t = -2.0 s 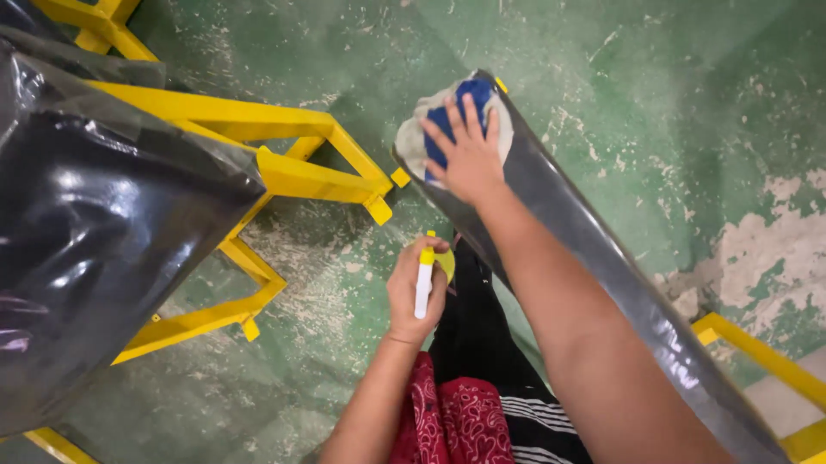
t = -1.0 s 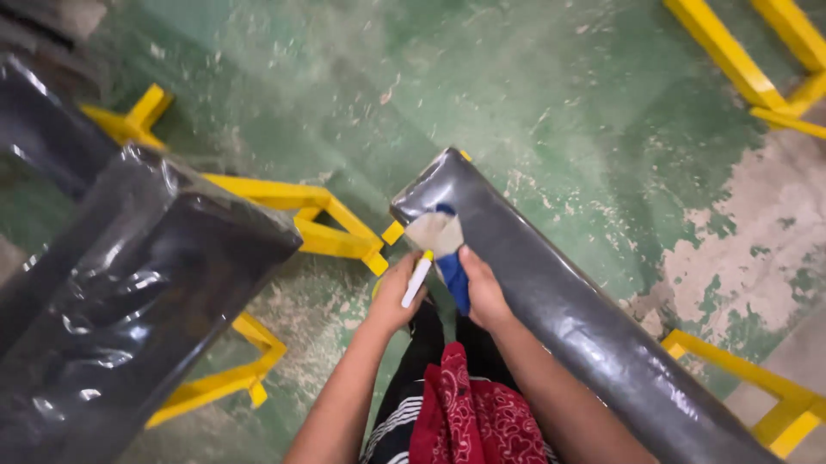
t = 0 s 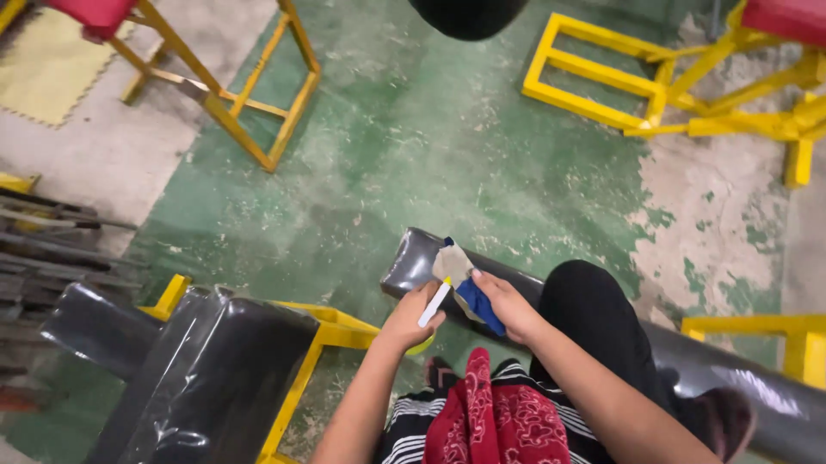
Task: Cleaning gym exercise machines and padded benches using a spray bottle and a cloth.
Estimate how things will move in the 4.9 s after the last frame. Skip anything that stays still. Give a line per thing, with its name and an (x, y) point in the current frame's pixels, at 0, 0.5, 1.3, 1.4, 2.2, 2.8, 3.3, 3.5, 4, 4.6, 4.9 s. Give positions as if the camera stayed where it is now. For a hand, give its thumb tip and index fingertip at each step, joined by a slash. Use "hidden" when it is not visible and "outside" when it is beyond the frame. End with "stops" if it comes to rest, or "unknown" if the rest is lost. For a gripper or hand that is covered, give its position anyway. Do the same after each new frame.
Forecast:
yellow spray bottle with white trigger head: (430, 312) (409, 292) (585, 101) (596, 96) (728, 57) outside outside outside outside outside outside
blue and grey cloth: (465, 284) (436, 258) (599, 88) (614, 83) (763, 66) outside outside outside outside outside outside
left hand: (441, 317)/(440, 290) (421, 292)/(418, 270) (594, 105)/(589, 87) (605, 100)/(599, 87) (736, 61)/(738, 55) outside outside outside outside outside outside
right hand: (479, 273)/(463, 278) (446, 244)/(430, 259) (614, 75)/(597, 94) (629, 75)/(612, 93) (791, 61)/(755, 66) outside outside outside outside outside outside

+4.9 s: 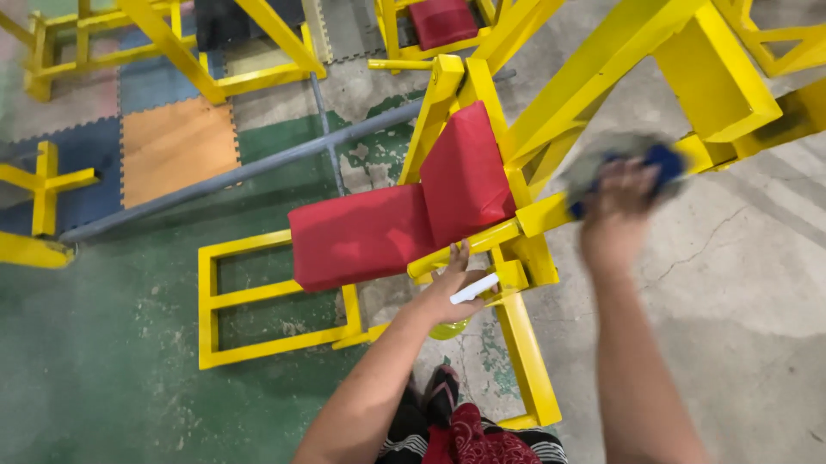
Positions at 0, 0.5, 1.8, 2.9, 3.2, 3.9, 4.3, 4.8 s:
yellow spray bottle with white trigger head: (460, 305) (457, 298) (506, 367) (484, 383) (476, 406) (471, 405) (471, 406) (479, 407)
blue and grey cloth: (622, 174) (657, 156) (530, 271) (522, 352) (507, 301) (528, 400) (517, 337) (513, 308)
left hand: (481, 306)/(493, 289) (468, 306)/(481, 282) (520, 360)/(523, 336) (494, 373)/(482, 350) (488, 393)/(472, 371) (481, 398)/(462, 378) (486, 412)/(473, 382) (487, 403)/(473, 375)
right hand: (590, 198)/(611, 165) (621, 178)/(653, 139) (542, 300)/(526, 280) (523, 390)/(527, 351) (508, 324)/(510, 293) (541, 434)/(534, 396) (518, 364)/(526, 330) (504, 328)/(508, 298)

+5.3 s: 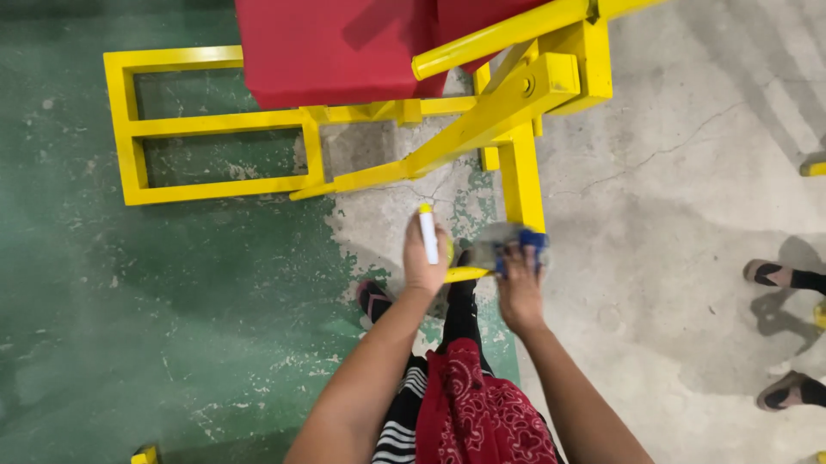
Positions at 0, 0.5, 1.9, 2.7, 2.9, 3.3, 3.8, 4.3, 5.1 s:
yellow spray bottle with white trigger head: (432, 241) (352, 278) (356, 223) (299, 220) (293, 225) (286, 228) (308, 223) (358, 238) (424, 262)
blue and grey cloth: (508, 249) (400, 259) (436, 147) (351, 178) (330, 186) (344, 183) (410, 160) (401, 211) (513, 246)
left hand: (438, 229)/(425, 210) (362, 276)/(354, 246) (371, 219)/(361, 193) (312, 217)/(303, 200) (305, 223)/(297, 207) (299, 226)/(290, 207) (326, 223)/(318, 195) (388, 225)/(383, 204) (435, 262)/(435, 226)
right hand: (501, 276)/(506, 248) (411, 243)/(399, 242) (436, 165)/(423, 147) (352, 193)/(337, 181) (332, 200)/(317, 193) (347, 197)/(341, 194) (406, 179)/(410, 174) (422, 207)/(401, 196) (499, 261)/(513, 232)

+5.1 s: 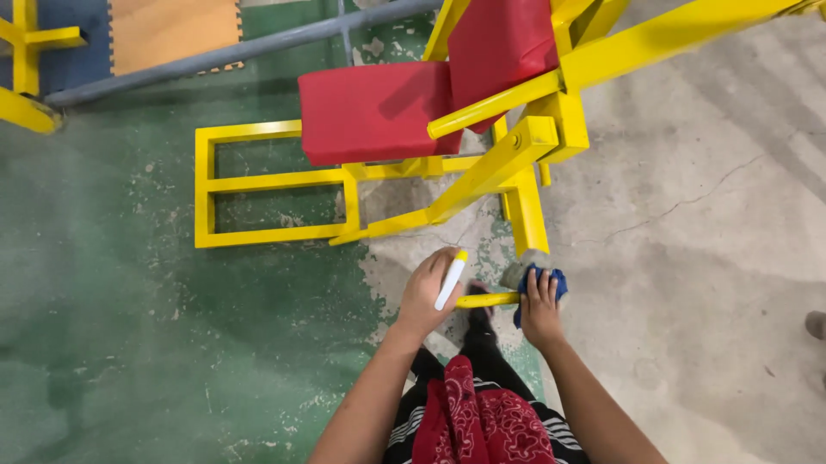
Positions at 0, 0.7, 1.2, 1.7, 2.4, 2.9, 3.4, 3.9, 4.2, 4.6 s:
yellow spray bottle with white trigger head: (447, 282) (503, 268) (520, 247) (549, 172) (540, 170) (535, 167) (537, 171) (534, 172) (587, 149) (615, 138)
blue and grey cloth: (534, 284) (505, 192) (538, 208) (566, 122) (662, 25) (686, 11) (563, 65) (722, 5) (756, 33) outside
left hand: (456, 283)/(455, 251) (509, 261)/(504, 230) (529, 244)/(520, 217) (554, 175)/(547, 117) (547, 176)/(538, 122) (544, 172)/(535, 124) (544, 174)/(538, 125) (546, 169)/(540, 121) (607, 137)/(607, 118) (649, 107)/(653, 92)
right hand: (522, 297)/(533, 271) (517, 171)/(504, 169) (562, 190)/(546, 187) (588, 152)/(571, 126) (638, 62)/(639, 17) (670, 40)/outside (560, 99)/(541, 70) (700, 48)/(719, 7) (801, 37)/(789, 23) outside

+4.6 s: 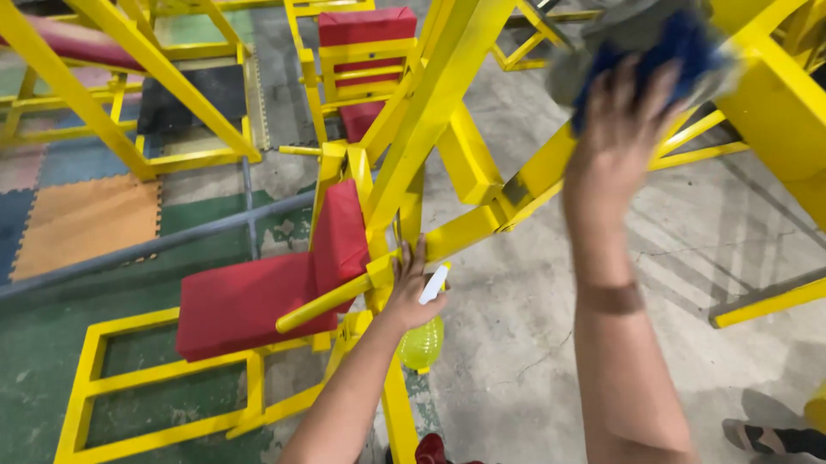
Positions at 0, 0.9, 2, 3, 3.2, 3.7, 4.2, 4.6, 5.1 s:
yellow spray bottle with white trigger head: (425, 325) (415, 329) (409, 328) (352, 375) (313, 378) (228, 375) (193, 368) (200, 352) (217, 313)
blue and grey cloth: (640, 62) outside (449, 135) (366, 310) (368, 257) (358, 230) (361, 253) (358, 239) (356, 195)
left hand: (443, 298)/(446, 285) (435, 303)/(438, 291) (432, 308)/(435, 292) (372, 349)/(376, 332) (330, 355)/(334, 337) (241, 369)/(255, 345) (204, 366)/(220, 340) (208, 353)/(224, 332) (224, 315)/(236, 301)
right hand: (598, 113)/(601, 76) (698, 27)/outside (435, 153)/(467, 112) (376, 310)/(379, 292) (373, 259)/(372, 255) (347, 249)/(351, 212) (357, 279)/(338, 253) (352, 255)/(337, 234) (340, 210)/(333, 185)

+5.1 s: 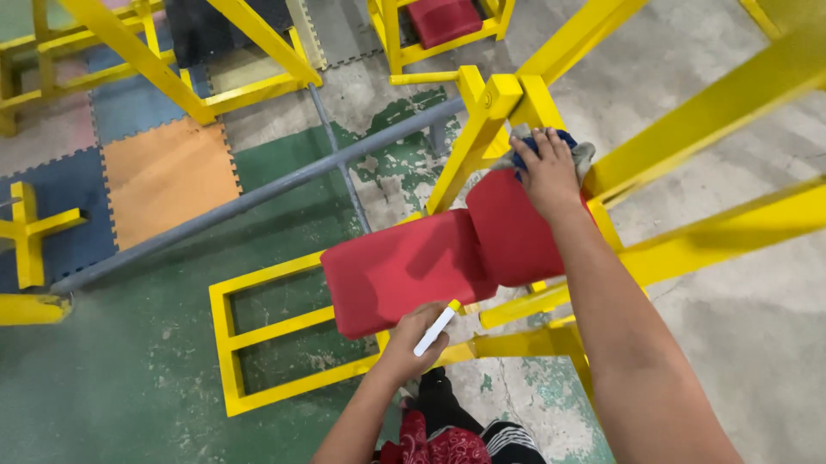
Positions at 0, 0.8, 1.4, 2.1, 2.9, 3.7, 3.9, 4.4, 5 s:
yellow spray bottle with white trigger head: (432, 334) (441, 286) (409, 326) (445, 277) (434, 252) (420, 276) (422, 274) (418, 276) (343, 360)
blue and grey cloth: (547, 152) (543, 150) (448, 302) (567, 136) (548, 108) (503, 106) (479, 147) (449, 223) (426, 243)
left hand: (443, 337)/(448, 316) (452, 291)/(460, 269) (423, 322)/(426, 309) (453, 281)/(459, 256) (440, 247)/(432, 224) (427, 268)/(415, 252) (428, 268)/(416, 250) (425, 271)/(411, 252) (353, 359)/(340, 334)
right hand: (521, 174)/(513, 140) (545, 168)/(556, 138) (466, 307)/(455, 281) (552, 143)/(575, 106) (536, 129)/(539, 97) (471, 125)/(474, 104) (462, 166)/(463, 147) (447, 229)/(445, 212) (414, 267)/(412, 235)

